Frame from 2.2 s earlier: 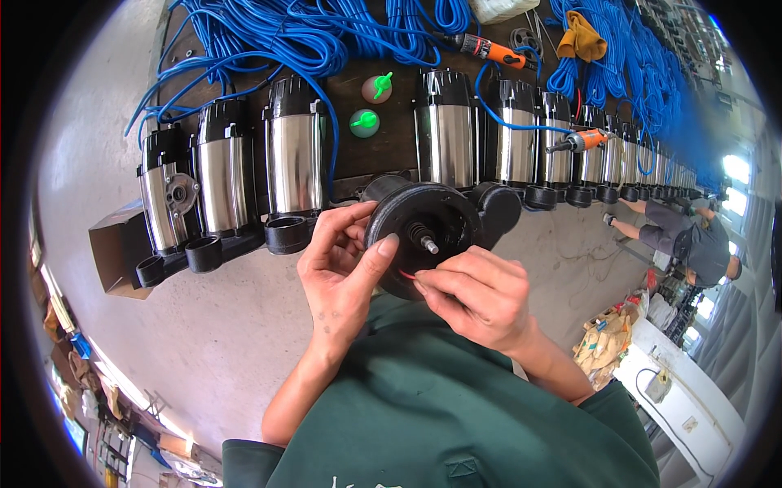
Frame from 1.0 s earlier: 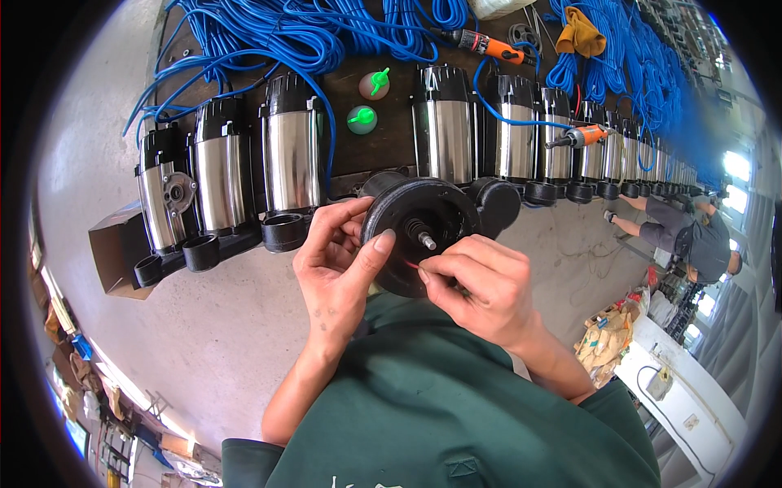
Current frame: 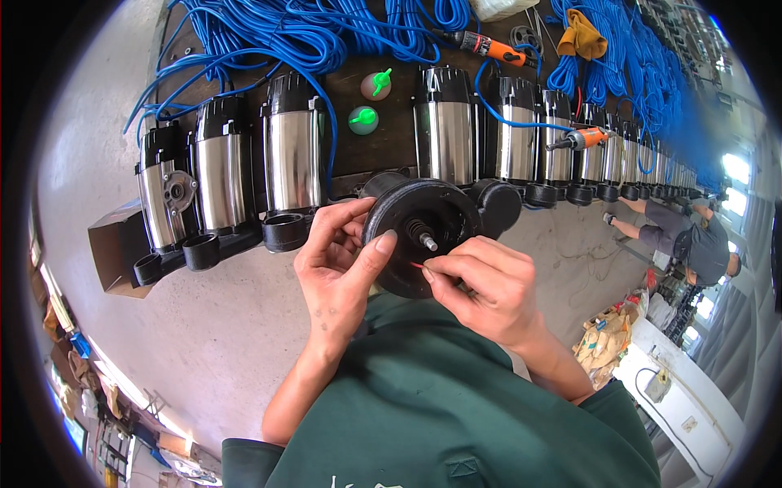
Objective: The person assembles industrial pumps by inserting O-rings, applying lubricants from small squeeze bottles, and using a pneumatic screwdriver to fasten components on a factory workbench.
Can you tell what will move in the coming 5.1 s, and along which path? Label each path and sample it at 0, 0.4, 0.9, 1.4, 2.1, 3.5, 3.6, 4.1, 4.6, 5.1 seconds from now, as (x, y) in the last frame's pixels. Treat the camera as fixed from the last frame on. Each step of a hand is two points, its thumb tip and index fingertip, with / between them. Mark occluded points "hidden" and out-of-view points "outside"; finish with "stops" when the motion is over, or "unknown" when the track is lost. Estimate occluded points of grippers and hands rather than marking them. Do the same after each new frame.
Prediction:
short thin red wire applicator: (418, 265) (409, 270) (414, 267) (416, 266) (414, 270) (414, 269) (414, 271) (413, 268) (540, 264) (567, 126)
left hand: (391, 239)/(371, 202) (390, 240)/(371, 202) (390, 238)/(371, 202) (390, 238)/(371, 201) (390, 239)/(371, 201) (389, 238)/(369, 200) (389, 239)/(369, 201) (385, 238)/(365, 200) (343, 209)/(332, 178) (352, 146)/(347, 111)
right hand: (431, 272)/(437, 267) (425, 276)/(430, 270) (427, 273)/(433, 270) (428, 273)/(436, 272) (427, 275)/(433, 273) (427, 275)/(433, 271) (427, 276)/(434, 272) (431, 274)/(434, 270) (547, 262)/(536, 260) (556, 125)/(543, 126)

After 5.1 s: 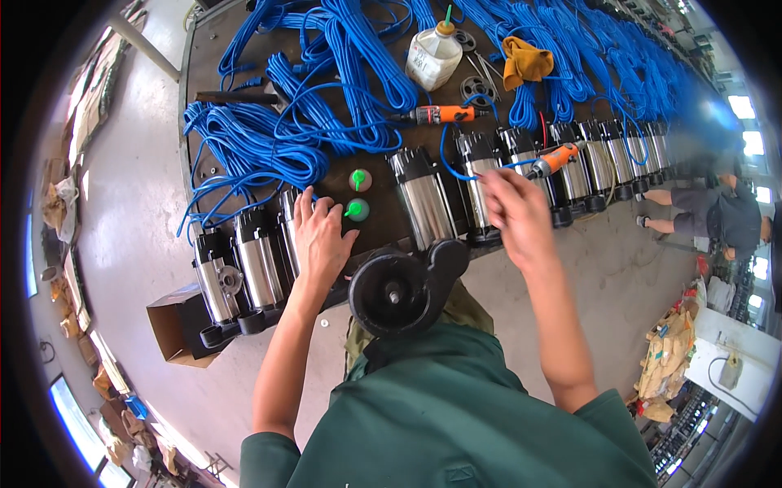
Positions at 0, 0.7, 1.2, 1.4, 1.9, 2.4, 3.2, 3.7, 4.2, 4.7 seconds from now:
blue squeeze bottle with green nozzle: (357, 210) (357, 210) (320, 205) (230, 260) (301, 336) (332, 330) (342, 334) stops
pink squeeze bottle with green nozzle: (359, 181) (359, 181) (359, 183) (348, 181) (478, 239) (445, 256) (440, 260) (443, 259) stops
short thin red wire applicator: (479, 178) (415, 172) stops
left hand: (351, 233)/(340, 208) (355, 219)/(352, 201) (315, 214)/(302, 203) (204, 272)/(216, 254) (294, 343)/(292, 305) (345, 341)/(319, 313) (351, 341)/(327, 314) (358, 340)/(330, 315) stops
right hand: (487, 174)/(479, 180) (420, 176)/(424, 166) (363, 189)/(356, 178) (348, 186)/(342, 167) (476, 216)/(461, 210) (431, 269)/(438, 231) (426, 269)/(434, 235) (431, 265)/(438, 234) (435, 262)/(441, 232) (438, 257)/(445, 232)

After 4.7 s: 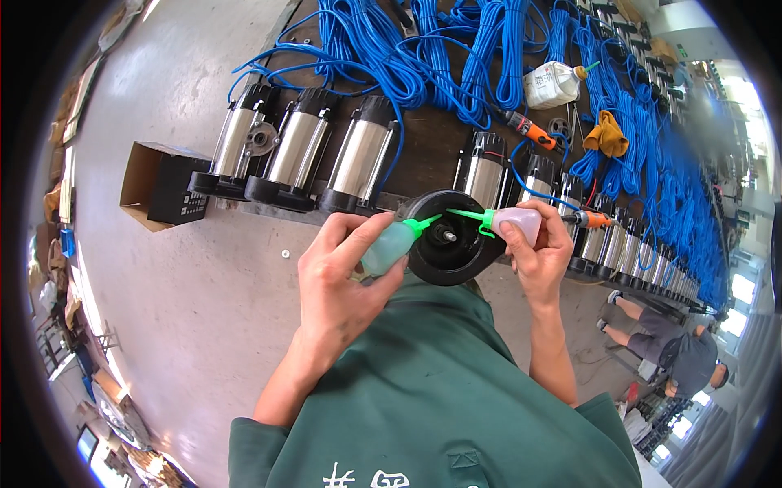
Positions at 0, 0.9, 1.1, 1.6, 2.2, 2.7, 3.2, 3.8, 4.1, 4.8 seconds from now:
blue squeeze bottle with green nozzle: (390, 245) (390, 246) (390, 246) (390, 247) (390, 247) (391, 247) (390, 246) (380, 241) (358, 234) (359, 252)
pink squeeze bottle with green nozzle: (514, 226) (513, 227) (516, 226) (516, 225) (515, 224) (516, 225) (514, 226) (554, 165) (509, 117) (435, 122)
left hand: (394, 258)/(392, 215) (395, 259)/(393, 216) (395, 259)/(391, 216) (396, 260)/(389, 216) (397, 259)/(390, 214) (396, 258)/(390, 215) (393, 260)/(387, 217) (388, 260)/(372, 218) (360, 252)/(348, 208) (361, 266)/(348, 226)
right hand: (504, 224)/(517, 208) (500, 228)/(517, 207) (503, 227)/(520, 205) (506, 227)/(521, 202) (503, 225)/(519, 202) (503, 225)/(519, 204) (499, 227)/(519, 202) (576, 162)/(534, 150) (512, 121)/(499, 104) (474, 125)/(476, 113)

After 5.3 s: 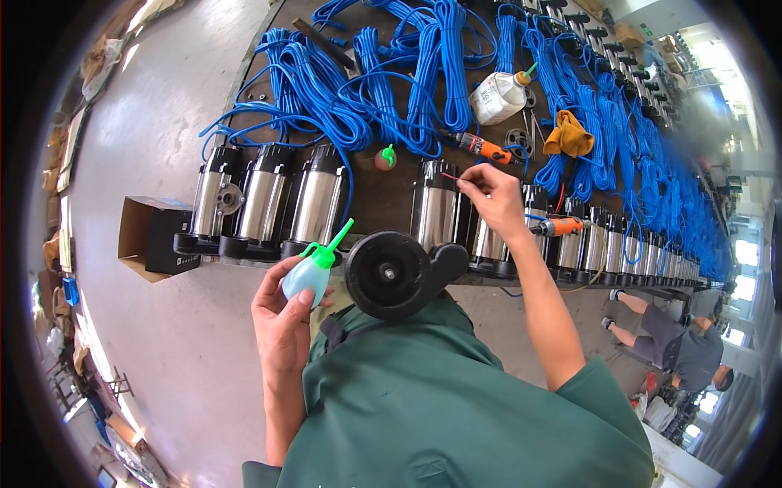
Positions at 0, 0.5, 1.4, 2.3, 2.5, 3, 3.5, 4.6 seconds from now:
blue squeeze bottle with green nozzle: (308, 278) (309, 278) (305, 286) (331, 279) (324, 281) (319, 284) (318, 284) (332, 284)
short thin red wire applicator: (451, 177) (400, 251) stops
left hand: (308, 288)/(300, 254) (312, 290)/(302, 258) (312, 299)/(299, 265) (329, 287)/(326, 261) (322, 288)/(320, 262) (317, 292)/(314, 265) (318, 292)/(315, 265) (331, 292)/(328, 265)
right hand: (461, 185)/(463, 180) (413, 252)/(414, 248) (406, 254)/(404, 247) (408, 252)/(404, 243) (408, 252)/(405, 245) stops

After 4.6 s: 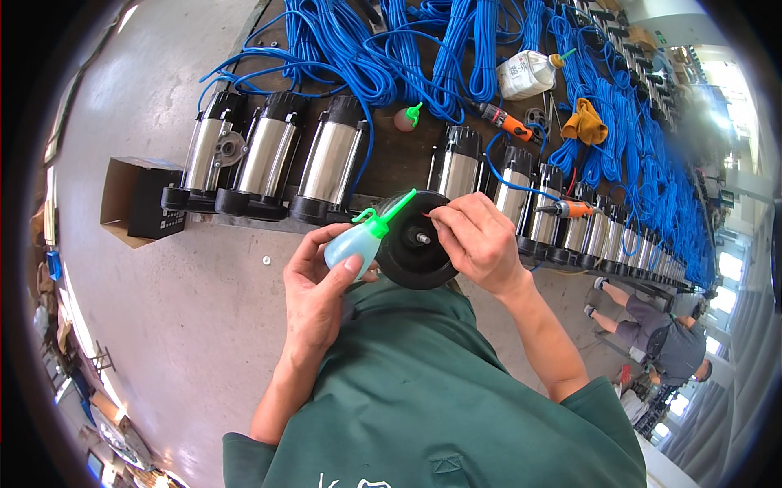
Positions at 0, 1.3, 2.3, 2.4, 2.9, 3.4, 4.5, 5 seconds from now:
blue squeeze bottle with green nozzle: (354, 246) (345, 257) (333, 263) (335, 263) (320, 239) (304, 262) (331, 249) (354, 255)
pink squeeze bottle with green nozzle: (406, 120) (406, 120) (406, 120) (406, 120) (406, 120) (409, 114) (521, 212) (495, 217)
short thin red wire applicator: (428, 215) (428, 223) (497, 207) (492, 210) (444, 164) hidden hidden hidden
left hand: (354, 256)/(349, 225) (339, 270)/(333, 237) (342, 283)/(308, 237) (344, 282)/(311, 236) (309, 254)/(305, 214) (290, 275)/(289, 238) (329, 262)/(314, 225) (360, 272)/(337, 230)
right hand: (441, 223)/(440, 214) (444, 232)/(444, 220) (510, 206)/(502, 209) (503, 208)/(497, 211) (455, 166)/(452, 165) (399, 135)/(405, 109) (494, 220)/(505, 186) (463, 223)/(489, 195)

